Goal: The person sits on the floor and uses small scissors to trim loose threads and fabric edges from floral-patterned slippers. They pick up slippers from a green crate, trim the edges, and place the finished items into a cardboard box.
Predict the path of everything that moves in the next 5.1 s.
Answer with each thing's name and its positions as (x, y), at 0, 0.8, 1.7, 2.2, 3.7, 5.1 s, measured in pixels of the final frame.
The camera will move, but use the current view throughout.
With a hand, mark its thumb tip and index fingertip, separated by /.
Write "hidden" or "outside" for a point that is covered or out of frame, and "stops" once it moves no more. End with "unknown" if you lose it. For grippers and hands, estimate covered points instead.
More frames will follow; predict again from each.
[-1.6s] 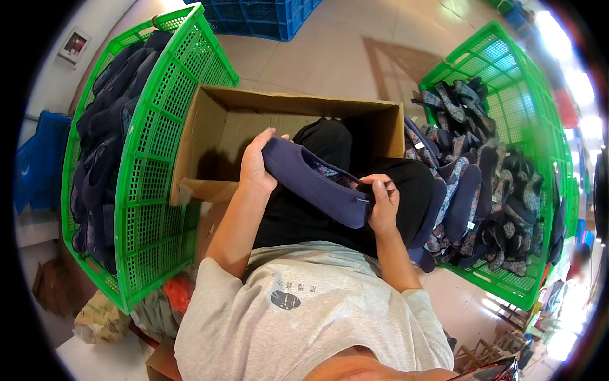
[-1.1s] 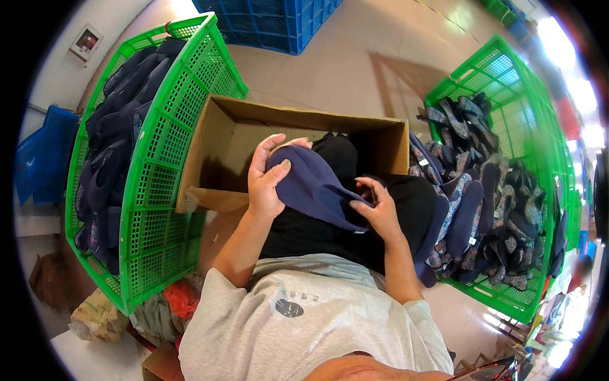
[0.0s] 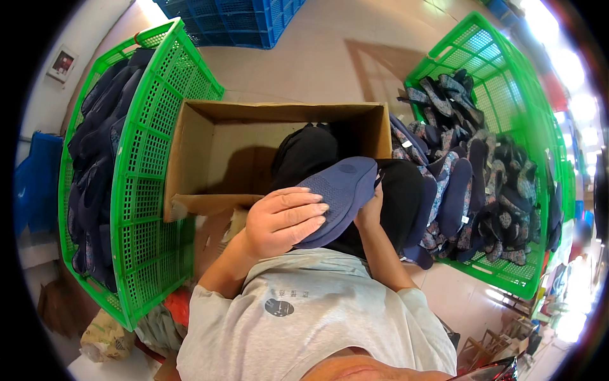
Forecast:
navy slipper: (333, 200) (320, 170) (179, 145) (49, 240) hidden hidden
navy slipper with floral lining: (423, 208) hidden hidden hidden (416, 206) (294, 209)
small black scissors: (379, 178) hidden (366, 175) (358, 181) hidden (350, 190)
left hand: (313, 226)/(318, 218) (289, 195)/(287, 172) (174, 167)/(187, 161) (171, 163)/(167, 149) (302, 183)/(306, 176) (317, 184)/(318, 147)
right hand: (366, 175)/(363, 166) (381, 173)/(388, 151) (374, 162)/(363, 161) (363, 170)/(357, 168) (406, 226)/(414, 223) (333, 191)/(328, 188)

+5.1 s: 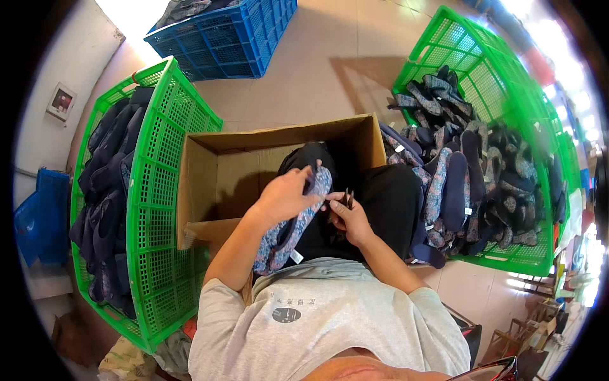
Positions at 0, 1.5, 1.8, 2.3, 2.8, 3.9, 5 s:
navy slipper with floral lining: (295, 219) (296, 230) (296, 230) (296, 230) (295, 230) (302, 229) (301, 225)
small black scissors: (348, 199) (362, 198) (358, 199) (354, 192) (344, 194) (357, 193) (363, 205)
left hand: (317, 197)/(313, 163) (319, 200)/(318, 195) (320, 201)/(320, 197) (322, 202)/(324, 199) (324, 201)/(323, 200) (325, 199)/(328, 192) (344, 187)/(341, 192)
right hand: (333, 202)/(328, 200) (343, 202)/(346, 203) (342, 202)/(343, 203) (350, 194)/(350, 189) (341, 200)/(343, 192) (344, 199)/(344, 186) (375, 198)/(361, 196)

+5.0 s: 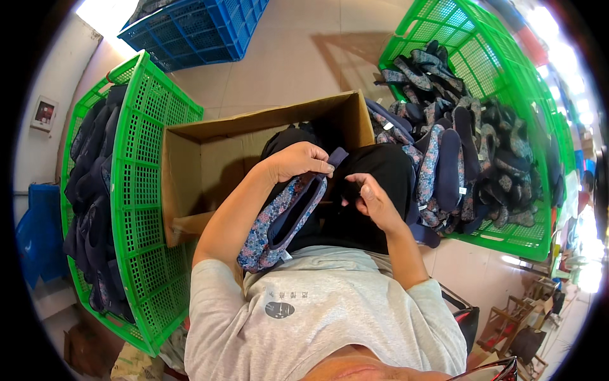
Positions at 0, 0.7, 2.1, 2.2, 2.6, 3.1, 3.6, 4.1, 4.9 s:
navy slipper with floral lining: (285, 214) (286, 215) (287, 214) (287, 214) (287, 216) (281, 217) (288, 222) (305, 198) (310, 228)
small black scissors: (350, 190) (331, 177) (331, 175) (331, 175) (332, 177) (328, 185) (326, 183) (328, 136) (335, 180)
left hand: (329, 171)/(327, 176) (335, 165)/(330, 169) (336, 166)/(334, 170) (336, 166)/(335, 170) (337, 156)/(335, 163) (313, 166)/(309, 141) (307, 197)/(315, 167) (310, 152)/(313, 132) (307, 206)/(308, 203)
right hand: (363, 181)/(348, 180) (333, 178)/(331, 185) (332, 176)/(331, 183) (332, 176)/(331, 183) (337, 175)/(333, 183) (317, 190)/(325, 182) (315, 192)/(326, 175) (331, 149)/(330, 138) (332, 204)/(317, 197)

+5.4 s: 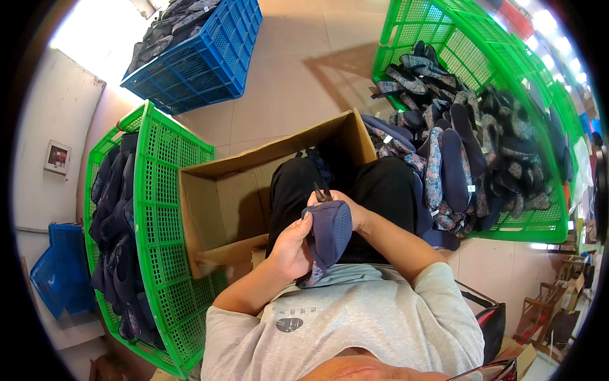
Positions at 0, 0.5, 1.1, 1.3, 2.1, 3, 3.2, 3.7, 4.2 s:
navy slipper with floral lining: (326, 238) (302, 210) (302, 215) (304, 216) (313, 214) (302, 210) stops
small black scissors: (323, 194) (335, 197) (339, 203) (342, 211) (341, 207) (343, 193) stops
left hand: (309, 213)/(324, 212) (291, 194)/(289, 178) (296, 194)/(296, 186) (298, 198)/(299, 190) (300, 225)/(292, 222) (279, 202)/(269, 199) (293, 204)/(285, 192) (297, 192)/(295, 189) (260, 217)/(260, 210)
right hand: (317, 207)/(311, 208) (326, 198)/(318, 200) (325, 218)/(331, 212) (325, 217)/(337, 217) (324, 215)/(335, 215) (322, 197)/(332, 202) stops

